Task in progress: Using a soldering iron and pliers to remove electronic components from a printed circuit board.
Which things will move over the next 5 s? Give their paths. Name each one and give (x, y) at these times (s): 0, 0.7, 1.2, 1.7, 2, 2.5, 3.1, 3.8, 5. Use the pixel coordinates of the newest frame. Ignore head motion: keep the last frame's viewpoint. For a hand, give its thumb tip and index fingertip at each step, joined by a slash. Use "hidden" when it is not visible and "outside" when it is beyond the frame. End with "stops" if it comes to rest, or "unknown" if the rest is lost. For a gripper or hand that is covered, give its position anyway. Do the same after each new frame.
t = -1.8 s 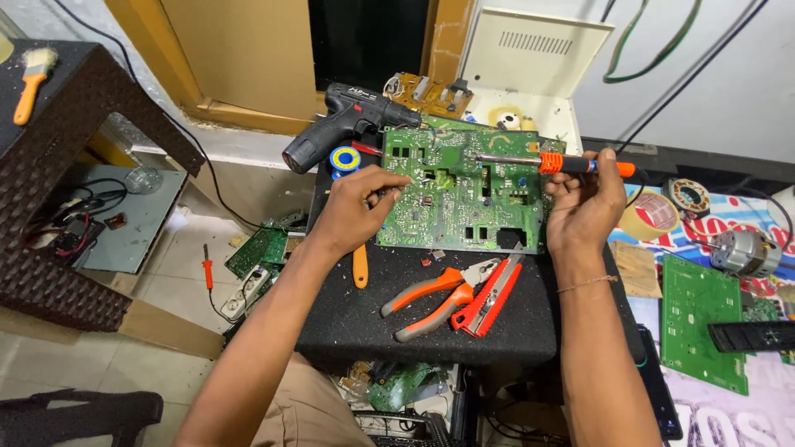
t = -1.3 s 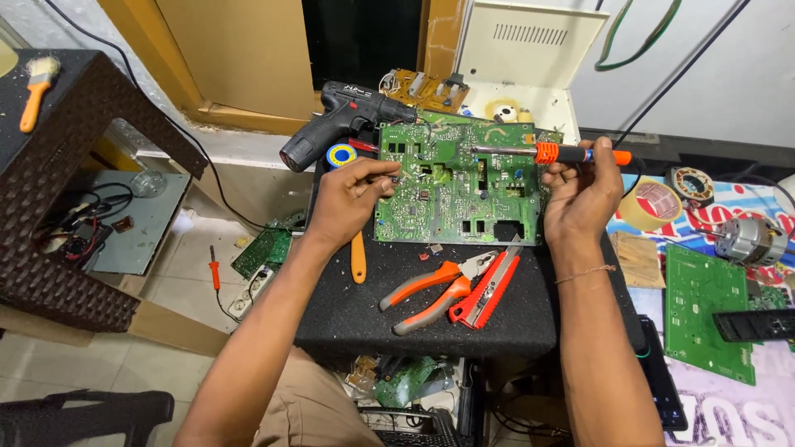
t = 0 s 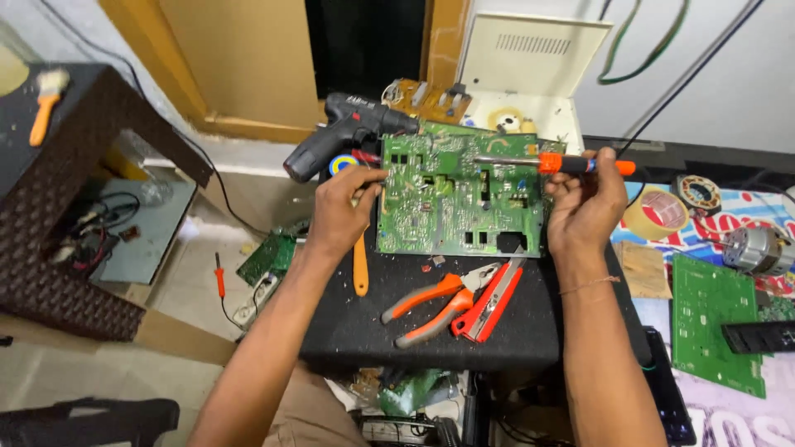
orange and black soldering iron: (555, 163) (551, 159) (550, 162) (534, 167) (515, 158) (478, 159) (460, 168) (455, 173) (450, 176)
left hand: (376, 186)/(388, 171) (380, 185)/(393, 175) (395, 199)/(407, 190) (366, 190)/(377, 176) (371, 192)/(371, 186) (367, 190)/(373, 186) (367, 194)/(369, 189) stops
right hand: (612, 150)/(586, 154) (603, 149)/(580, 155) (604, 151)/(580, 155) (585, 152)/(565, 158) (562, 138)/(546, 147) (519, 137)/(506, 148) (485, 146)/(479, 156) (484, 154)/(477, 164) (472, 156)/(468, 169)

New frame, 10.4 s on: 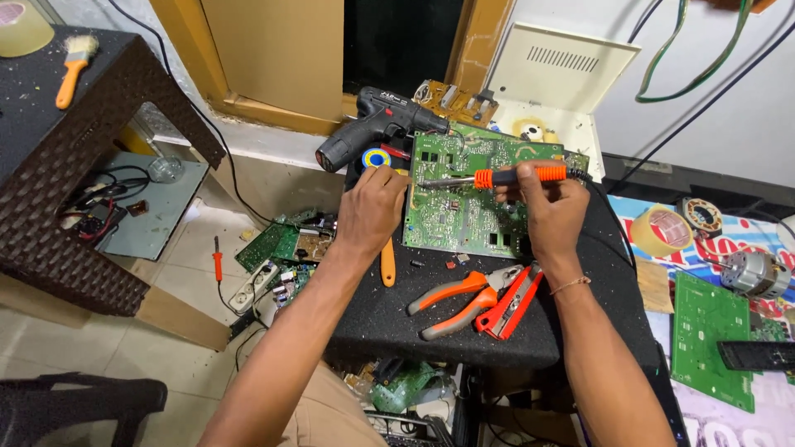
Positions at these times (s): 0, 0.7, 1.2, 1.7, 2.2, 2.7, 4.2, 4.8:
right hand: (505, 159)/(500, 191) (513, 169)/(508, 178) (516, 171)/(511, 175) (514, 168)/(509, 173) (510, 172)/(509, 177) (506, 173)/(505, 178) (511, 179)/(508, 181) (511, 179)/(510, 182)

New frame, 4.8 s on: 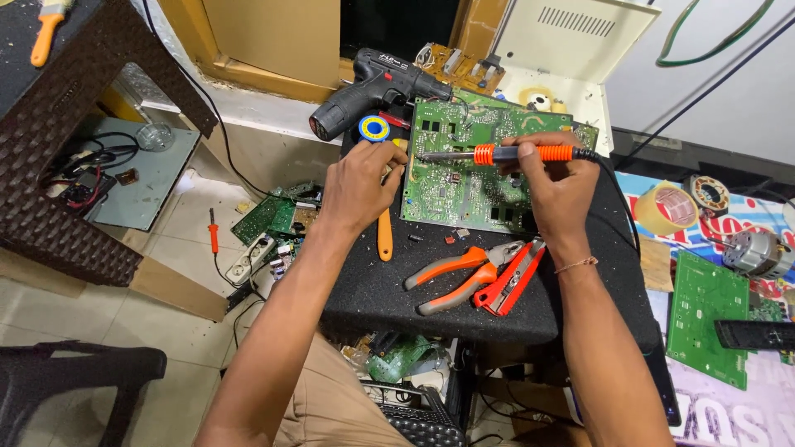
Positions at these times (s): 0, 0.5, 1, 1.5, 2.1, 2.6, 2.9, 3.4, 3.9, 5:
small black electronic component: (415, 237) (415, 237) (415, 237) (415, 236) (397, 164) (413, 156) stops
left hand: (397, 170)/(401, 164) (393, 173)/(401, 167) (402, 208)/(408, 201) (407, 242)/(409, 235) (391, 177)/(396, 168) (403, 159)/(410, 152) stops

